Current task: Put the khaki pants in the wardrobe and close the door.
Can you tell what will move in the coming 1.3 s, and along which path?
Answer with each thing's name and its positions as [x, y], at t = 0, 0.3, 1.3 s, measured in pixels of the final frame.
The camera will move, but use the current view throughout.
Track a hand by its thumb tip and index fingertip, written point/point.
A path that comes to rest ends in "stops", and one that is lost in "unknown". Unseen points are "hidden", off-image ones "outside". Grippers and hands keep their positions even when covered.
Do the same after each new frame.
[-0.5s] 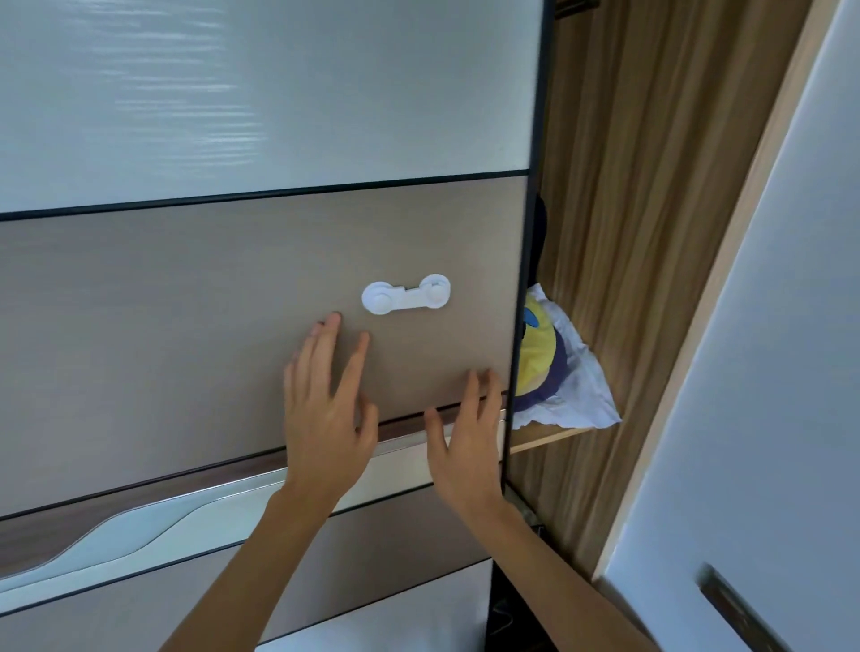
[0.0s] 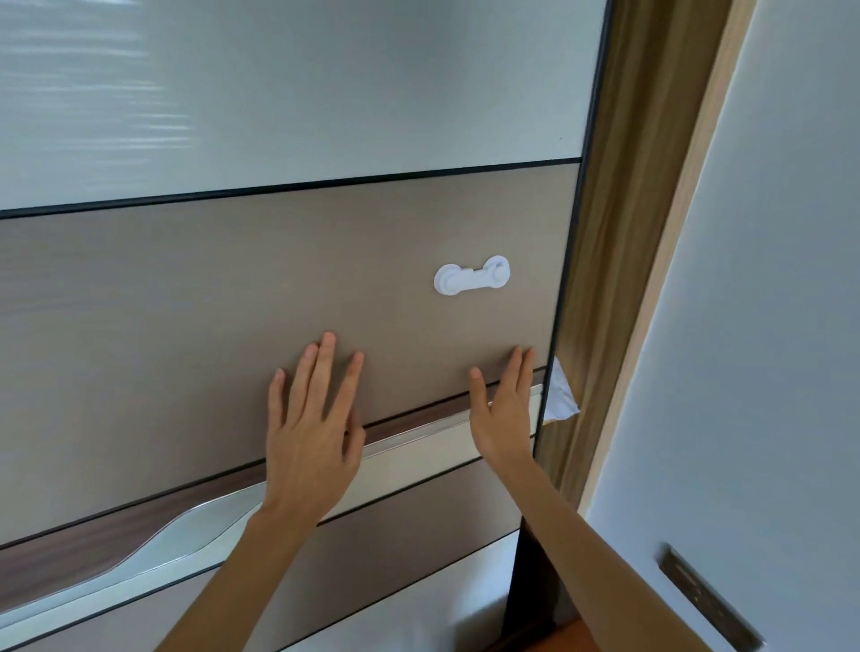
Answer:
beige and white sliding wardrobe door: [282, 329] [311, 323] [108, 467]
left hand: [347, 413]/[347, 352] [308, 431]/[301, 372] outside
right hand: [475, 370]/[521, 347] [480, 373]/[525, 358] [32, 645]/[166, 564]

